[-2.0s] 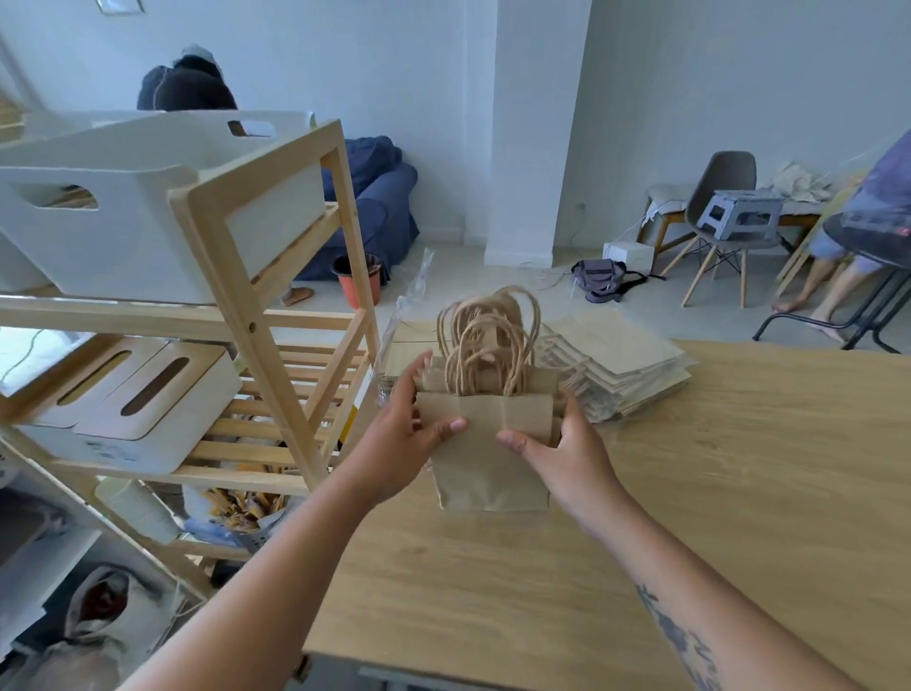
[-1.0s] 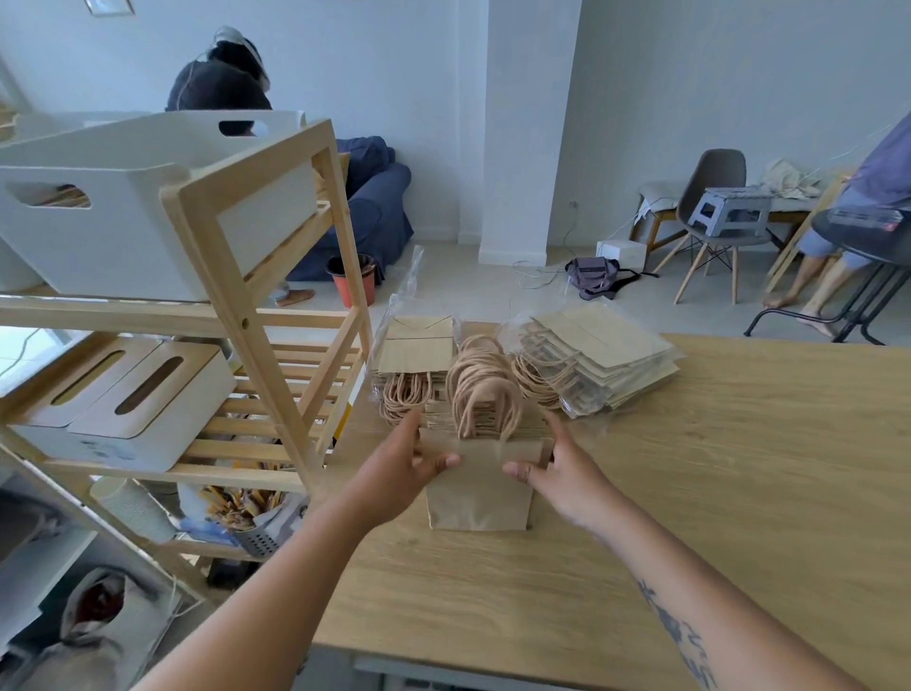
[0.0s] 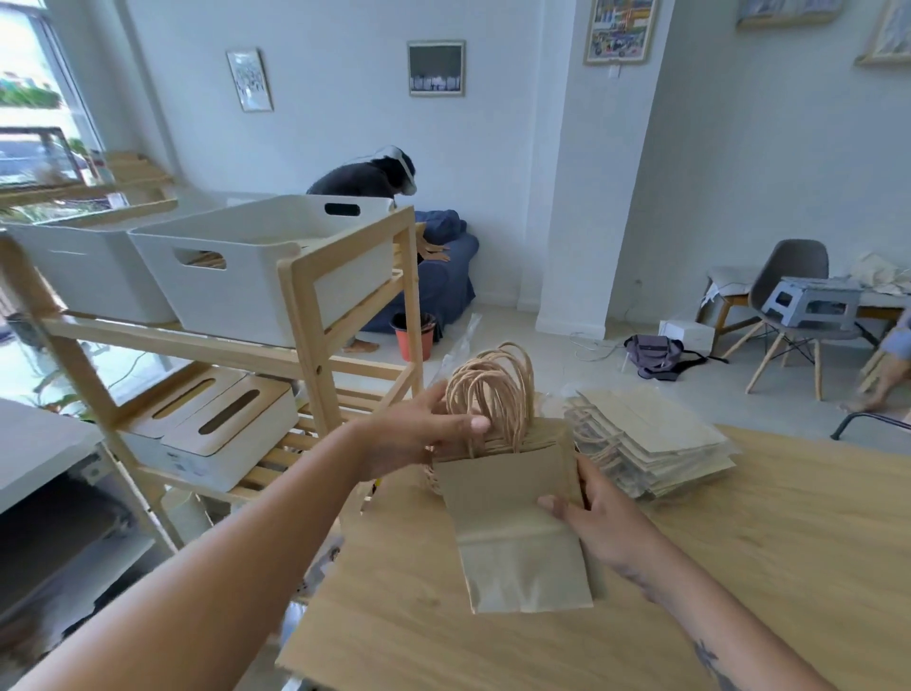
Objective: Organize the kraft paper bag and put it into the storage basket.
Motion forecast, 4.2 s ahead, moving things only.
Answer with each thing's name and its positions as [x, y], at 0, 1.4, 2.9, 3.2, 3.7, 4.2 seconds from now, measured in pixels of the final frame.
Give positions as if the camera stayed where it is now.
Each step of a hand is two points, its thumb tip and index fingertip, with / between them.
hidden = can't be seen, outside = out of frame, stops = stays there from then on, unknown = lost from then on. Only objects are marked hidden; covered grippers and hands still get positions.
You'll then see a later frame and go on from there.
stack of small kraft paper bags: [512, 506] [508, 315] [286, 228] [291, 230] [300, 239] [298, 231]
left hand: [491, 433]/[481, 386] [415, 303]/[419, 273] [271, 262]/[268, 216] [283, 263]/[275, 216] [296, 258]/[290, 222] [296, 211]/[286, 188]
right hand: [542, 499]/[542, 464] [528, 351]/[535, 347] [325, 261]/[304, 208] [325, 259]/[315, 221] [322, 265]/[320, 223] [333, 219]/[333, 195]

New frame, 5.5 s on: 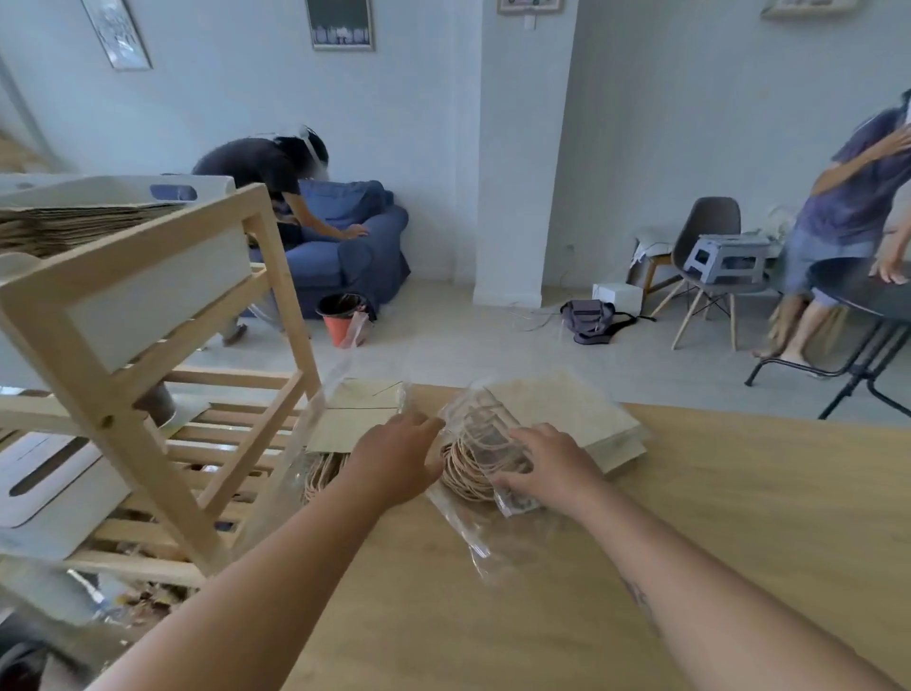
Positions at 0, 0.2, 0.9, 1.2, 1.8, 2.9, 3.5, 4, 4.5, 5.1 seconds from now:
stack of large kraft paper bags: hidden hidden [509, 424] [509, 424] [515, 418] [523, 426] [551, 528] [495, 689] [450, 664] [453, 617]
plastic pack of large kraft bags: [548, 435] [524, 428] [462, 411] [454, 413] [464, 408] [465, 418] [503, 451] [488, 577] stops
left hand: [445, 456]/[445, 417] [450, 464]/[461, 424] [463, 413]/[469, 404] [471, 393]/[474, 384] [490, 357]/[490, 360] [487, 361]/[490, 363] [474, 458]/[484, 444] outside/[448, 579] [382, 659]/[381, 582] [400, 616]/[405, 556]
right hand: [489, 478]/[505, 426] [496, 518]/[507, 453] [560, 443]/[551, 433] [561, 431]/[555, 416] [437, 462]/[489, 411] [474, 474]/[497, 474] [506, 650]/[525, 639] outside [396, 547]/[422, 503] [523, 662]/[579, 503]

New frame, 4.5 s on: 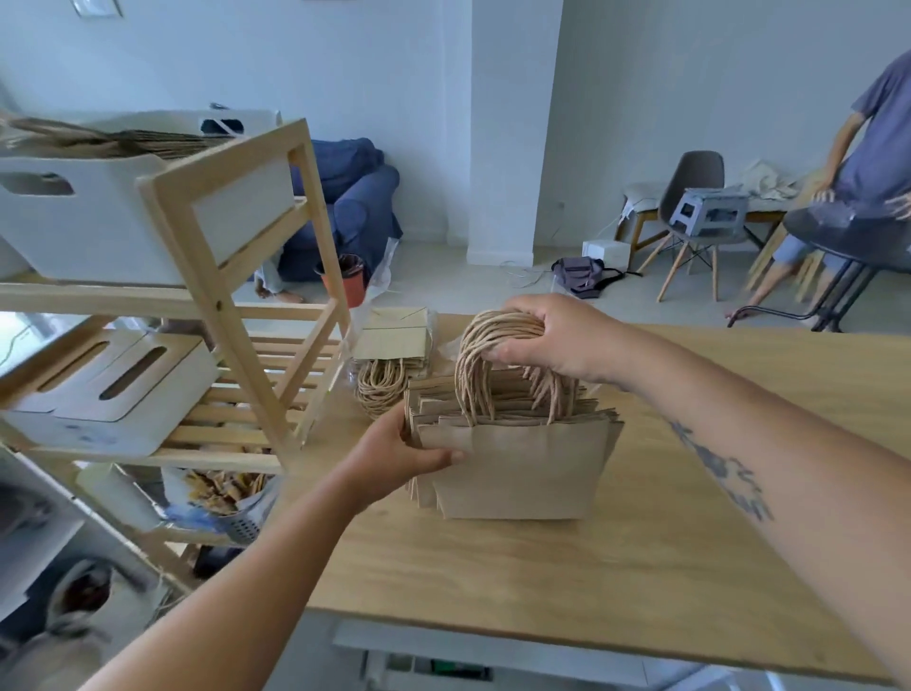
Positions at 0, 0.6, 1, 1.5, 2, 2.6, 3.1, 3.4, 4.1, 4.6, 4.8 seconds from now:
stack of large kraft paper bags: [512, 449] [502, 443] [488, 431] [466, 434] [405, 514] [382, 506] [417, 516] [446, 526] [493, 527] [504, 528] [505, 530]
left hand: [455, 464]/[447, 418] [461, 446]/[459, 410] [445, 430]/[445, 396] [417, 428]/[398, 391] [372, 450]/[347, 440] [359, 439]/[337, 417] [395, 493]/[381, 447] [441, 512]/[414, 454] [480, 518]/[456, 461] [469, 510]/[450, 458] [468, 510]/[449, 458]
right hand: [479, 354]/[489, 336] [562, 448]/[594, 364] [522, 438]/[534, 399] [498, 444]/[518, 405] [452, 485]/[465, 469] [438, 504]/[467, 478] [499, 518]/[526, 490] [547, 524]/[566, 495] [548, 534]/[551, 488] [562, 532]/[564, 487] [563, 532]/[566, 486]

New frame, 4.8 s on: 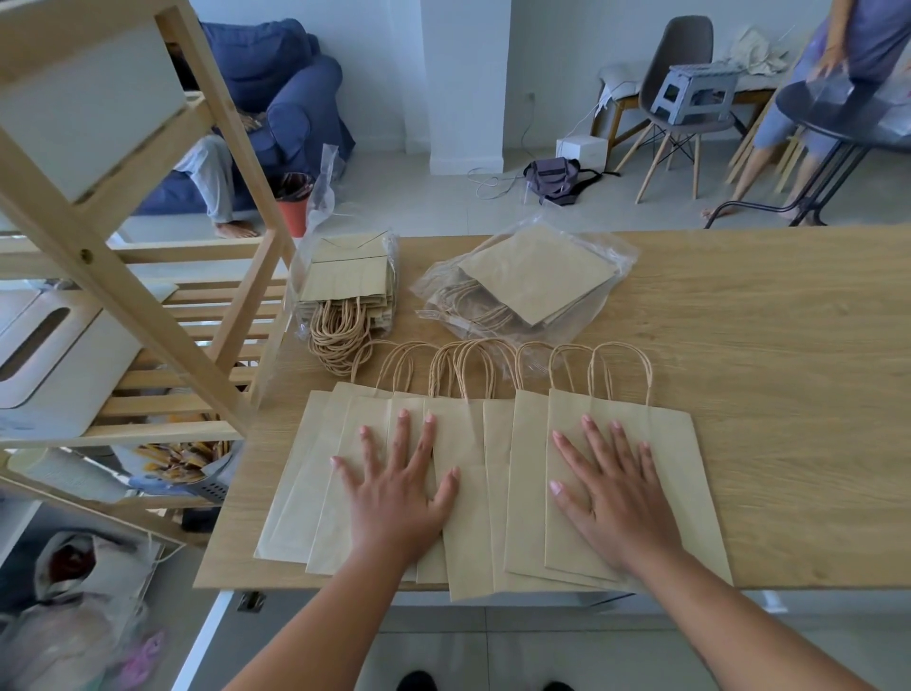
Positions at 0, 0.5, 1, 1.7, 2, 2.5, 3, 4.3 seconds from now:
stack of large kraft paper bags: [495, 487] [493, 488] [498, 489] [461, 492] [424, 503] [399, 464] [401, 383] [398, 375]
left hand: [453, 467]/[426, 411] [453, 467]/[426, 412] [394, 452]/[350, 403] [410, 428]/[341, 444] [413, 440]/[354, 455] [371, 429]/[336, 409] [376, 405]/[307, 334] [338, 278]/[333, 264]
right hand: [559, 482]/[560, 428] [559, 480]/[557, 428] [650, 480]/[662, 430] [503, 504]/[518, 443] [430, 512]/[451, 441] [432, 435]/[462, 405] [443, 401]/[471, 340] [444, 366]/[443, 348]

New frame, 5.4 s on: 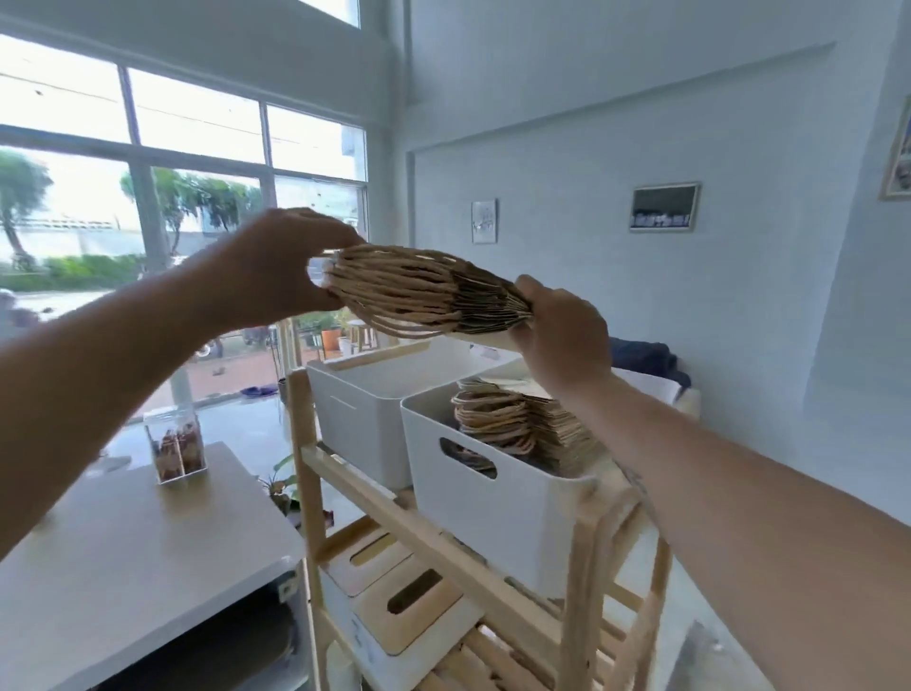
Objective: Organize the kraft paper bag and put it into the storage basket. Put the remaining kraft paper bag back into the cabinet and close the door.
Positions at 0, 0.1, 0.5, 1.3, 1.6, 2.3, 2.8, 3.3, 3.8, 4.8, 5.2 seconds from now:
stack of large kraft paper bags: [470, 299] [430, 302] [397, 339] [401, 381] [393, 384] [380, 375] stops
left hand: [343, 298]/[363, 252] [329, 305]/[345, 271] [330, 335]/[334, 325] [379, 374]/[369, 361] [388, 386]/[368, 383] [512, 382]/[503, 354] outside/[774, 633] outside/[688, 687] outside outside unknown
right hand: [513, 313]/[519, 309] [476, 312]/[481, 313] [427, 341]/[431, 340] [441, 408]/[422, 372] [416, 396]/[418, 371] [575, 385]/[572, 357] outside/[883, 649] outside outside outside unknown

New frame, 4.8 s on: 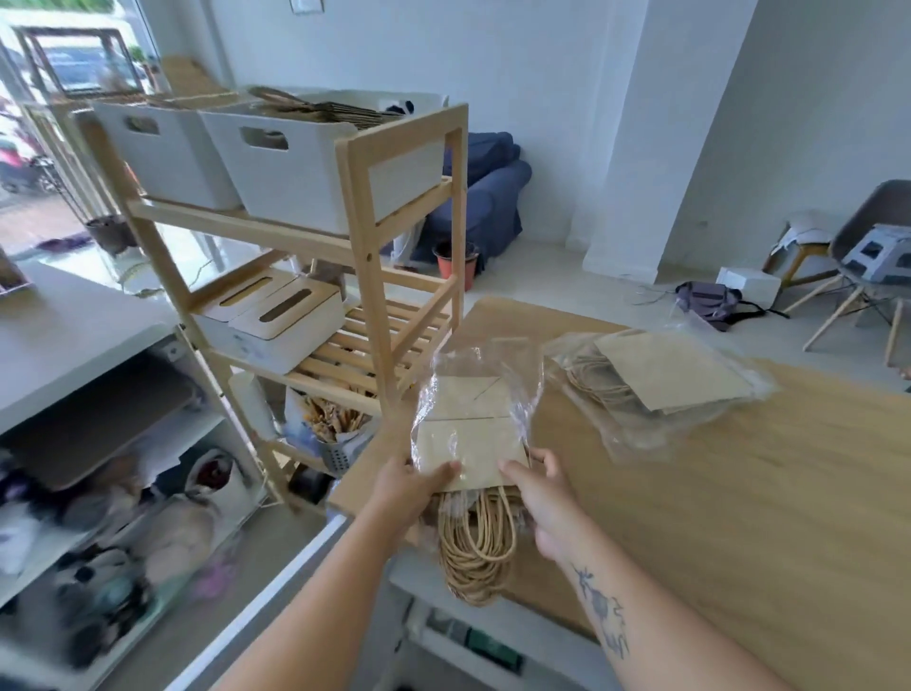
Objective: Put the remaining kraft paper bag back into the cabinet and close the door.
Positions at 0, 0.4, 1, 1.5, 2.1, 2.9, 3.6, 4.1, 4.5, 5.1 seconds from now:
plastic pack of small kraft bags: [473, 442] [433, 566] outside [426, 641] [440, 539] [424, 548] hidden hidden hidden hidden
left hand: [463, 463]/[436, 459] [418, 602]/[384, 587] outside [406, 645]/[386, 637] [440, 605]/[418, 566] [410, 596]/[404, 564] [442, 551]/[441, 512] [537, 461]/[529, 433] [574, 397]/[566, 373] [619, 350]/[598, 343]
right hand: [498, 463]/[516, 453] [459, 602]/[485, 581] outside [454, 658]/[476, 648] [458, 551]/[476, 545] [458, 582]/[474, 558] [549, 547]/[553, 552] [630, 454]/[642, 431] [652, 429]/[675, 407] [651, 413]/[670, 400]

